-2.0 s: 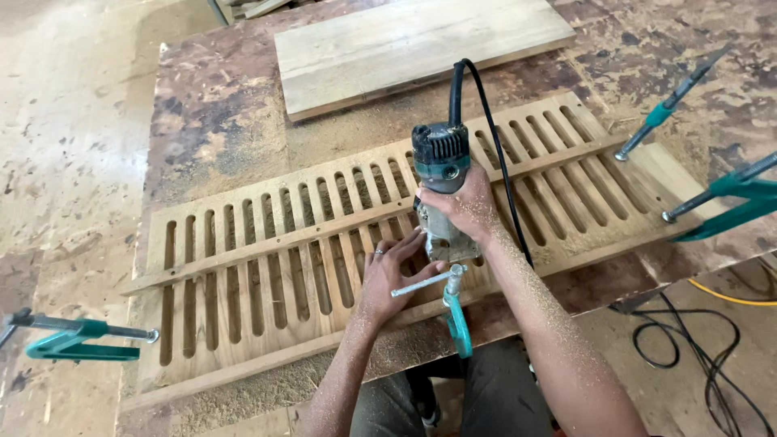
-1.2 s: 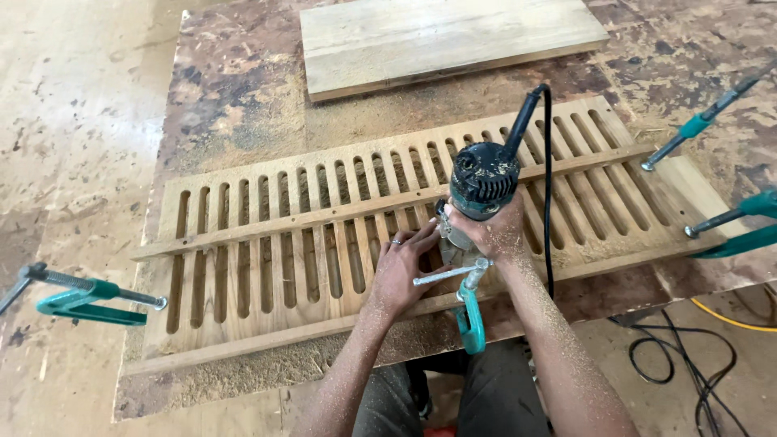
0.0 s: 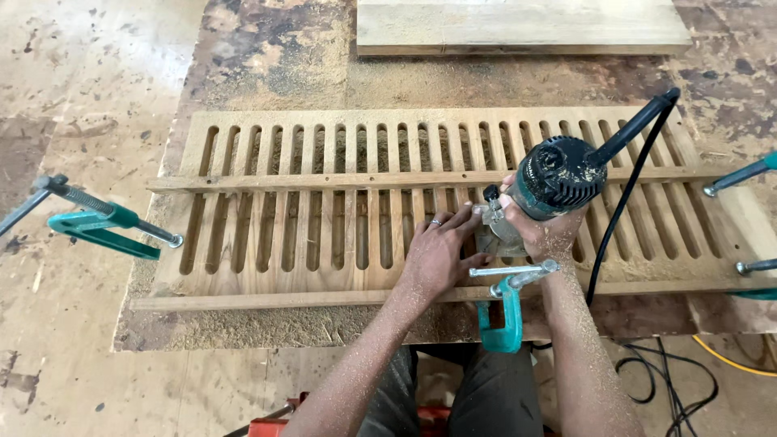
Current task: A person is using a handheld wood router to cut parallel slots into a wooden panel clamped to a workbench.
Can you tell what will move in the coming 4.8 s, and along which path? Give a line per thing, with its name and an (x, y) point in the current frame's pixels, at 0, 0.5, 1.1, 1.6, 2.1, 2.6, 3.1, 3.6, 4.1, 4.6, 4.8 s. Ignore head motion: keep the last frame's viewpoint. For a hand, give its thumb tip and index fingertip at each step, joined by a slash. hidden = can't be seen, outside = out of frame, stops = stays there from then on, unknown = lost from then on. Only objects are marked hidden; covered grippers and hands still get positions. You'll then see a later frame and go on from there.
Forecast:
teal and black corded wood router: (540, 194) (541, 185) (540, 179) (539, 175) (538, 172) (537, 169) (539, 169) (545, 172) (542, 178) (540, 192) (543, 196)
left hand: (488, 258)/(482, 213) (481, 254)/(478, 212) (480, 250)/(478, 208) (481, 250)/(476, 208) (480, 252)/(475, 209) (479, 247)/(475, 205) (482, 236)/(475, 199) (490, 234)/(479, 196) (490, 248)/(479, 203) (492, 254)/(484, 214) (491, 257)/(486, 219)
right hand: (486, 196)/(522, 175) (492, 191)/(529, 162) (493, 184)/(534, 154) (488, 181)/(510, 161) (493, 180)/(512, 160) (494, 178)/(519, 152) (493, 173)/(509, 162) (496, 177)/(529, 156) (491, 188)/(530, 168) (487, 199)/(529, 172) (490, 206)/(526, 179)

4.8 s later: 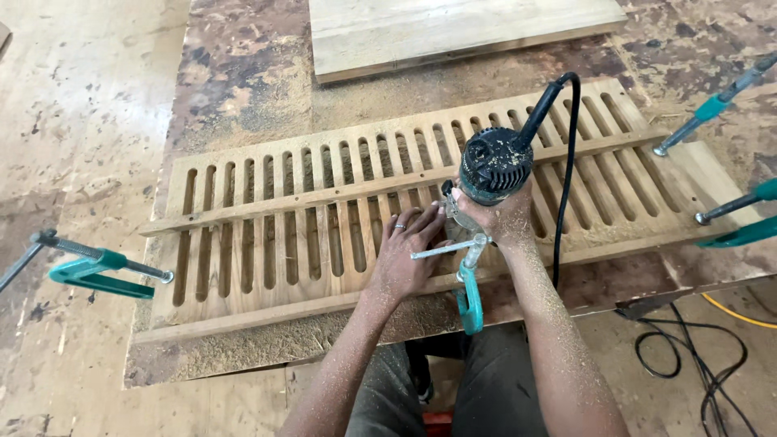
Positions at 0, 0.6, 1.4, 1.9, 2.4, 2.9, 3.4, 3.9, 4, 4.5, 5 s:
teal and black corded wood router: (488, 182) (491, 193) (482, 174) (483, 174) (482, 179) (483, 187) (487, 195) (490, 201) (491, 203) (495, 208) (496, 212)
left hand: (453, 246)/(444, 213) (443, 254)/(449, 225) (470, 221)/(477, 227) (453, 257)/(462, 239) (436, 246)/(429, 264) (445, 231)/(447, 193) (438, 236)/(443, 204) (441, 241)/(446, 211) (442, 241)/(446, 211) (442, 242)/(448, 214) (442, 243)/(448, 220)
right hand: (442, 199)/(469, 169) (445, 209)/(465, 187) (441, 191)/(459, 171) (441, 190)/(461, 171) (445, 193)/(465, 174) (451, 203)/(473, 176) (448, 208)/(471, 182) (449, 218)/(470, 191) (449, 220)/(469, 193) (447, 223)/(470, 198) (452, 226)/(467, 208)

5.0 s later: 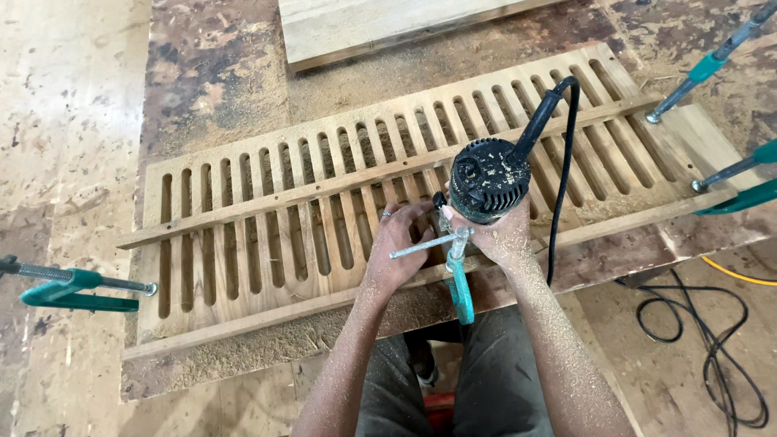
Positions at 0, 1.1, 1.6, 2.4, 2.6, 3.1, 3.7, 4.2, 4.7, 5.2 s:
teal and black corded wood router: (482, 197) (484, 200) (481, 199) (481, 195) (482, 194) (474, 186) (467, 172) (465, 160) (462, 152) (466, 144)
left hand: (428, 233)/(434, 208) (429, 229)/(435, 210) (426, 230)/(432, 210) (420, 227)/(430, 210) (418, 227)/(428, 209) (417, 227)/(424, 204) (419, 228)/(422, 201) (427, 239)/(419, 192) stops
right hand: (437, 215)/(451, 194) (438, 216)/(449, 195) (443, 212)/(451, 188) (439, 210)/(445, 188) (437, 207)/(444, 188) (433, 195)/(437, 181) (426, 179)/(434, 163) (425, 172)/(432, 158) (422, 166)/(428, 150) (427, 160)/(440, 142)

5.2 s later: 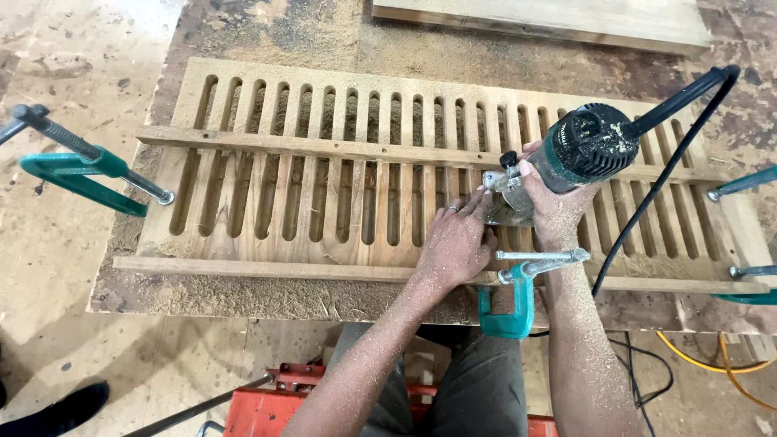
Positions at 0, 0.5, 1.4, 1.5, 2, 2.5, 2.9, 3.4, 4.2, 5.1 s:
teal and black corded wood router: (569, 161) (564, 157) (567, 183) (568, 183) (570, 180) (565, 165) (562, 157) (563, 152) (551, 161) (551, 192)
left hand: (488, 237)/(488, 194) (489, 238)/(489, 196) (496, 184)/(526, 165) (491, 189)/(516, 177) (453, 191)/(472, 174) (461, 201)/(481, 176) (462, 207)/(480, 180) (482, 220)/(483, 190) (504, 223)/(497, 179) (501, 255)/(504, 195)
right hand: (518, 162)/(542, 149) (516, 157)/(529, 148) (527, 181)/(548, 163) (525, 181)/(548, 162) (527, 182)/(547, 164) (522, 166)/(546, 146) (521, 158)/(544, 141) (521, 152)/(543, 140) (494, 168)/(530, 144) (508, 195)/(534, 179)

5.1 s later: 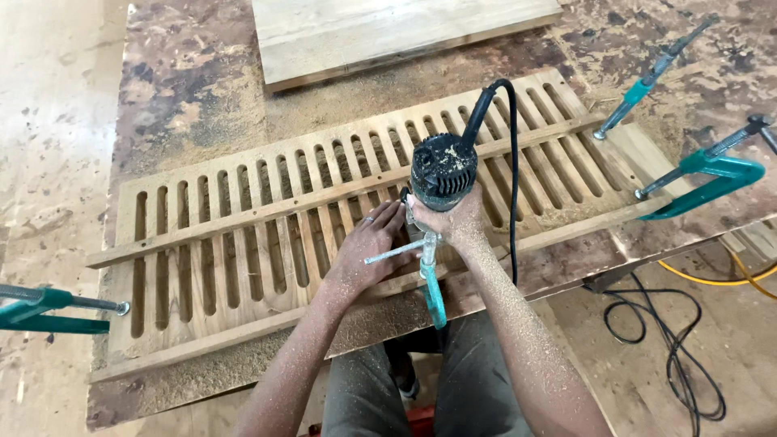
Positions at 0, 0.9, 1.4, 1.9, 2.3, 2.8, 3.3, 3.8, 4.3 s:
teal and black corded wood router: (439, 189) (418, 150) (425, 142) (442, 147) (451, 160) (461, 173) (461, 177) (461, 169) (457, 165)
left hand: (420, 257)/(406, 206) (414, 232)/(400, 204) (431, 221)/(415, 201) (443, 230)/(425, 200) (427, 253)/(423, 202) (428, 255)/(422, 199) (430, 257)/(419, 199) (430, 249)/(415, 200) (429, 244)/(413, 198)
right hand: (404, 205)/(423, 184) (389, 154)/(407, 135) (391, 143)/(415, 130) (412, 150)/(431, 133) (417, 171)/(443, 148) (410, 191)/(449, 159) (420, 190)/(440, 168) (425, 185)/(434, 170) (421, 180)/(431, 162)

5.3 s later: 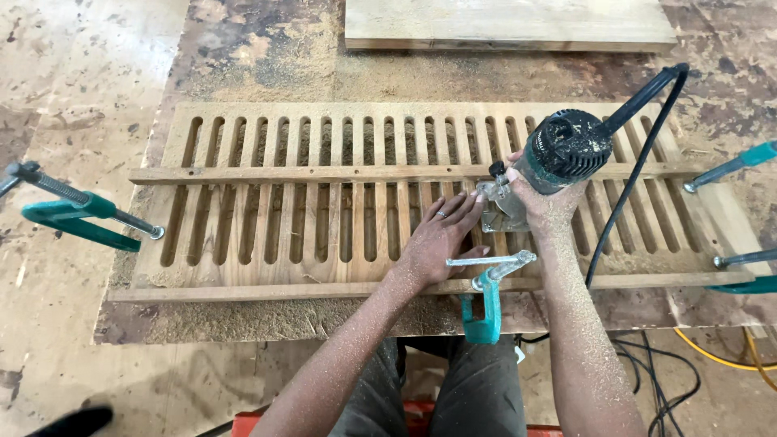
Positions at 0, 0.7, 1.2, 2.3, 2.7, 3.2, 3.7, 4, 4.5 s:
teal and black corded wood router: (548, 166) (549, 165) (550, 164) (548, 167) (552, 166) (552, 173) (554, 181) (554, 188) (555, 191)
left hand: (488, 253)/(482, 199) (484, 253)/(482, 200) (486, 251)/(482, 200) (494, 252)/(487, 200) (494, 255)/(489, 201) (493, 257)/(489, 207) (486, 260)/(489, 223) (482, 265)/(489, 235) (493, 217)/(492, 194)
right hand: (500, 173)/(534, 147) (497, 168)/(525, 148) (496, 169)/(539, 142) (503, 169)/(526, 153) (506, 169)/(521, 153) (508, 175)/(525, 159) (509, 188)/(541, 165) (504, 193)/(536, 170) (506, 198)/(540, 177)

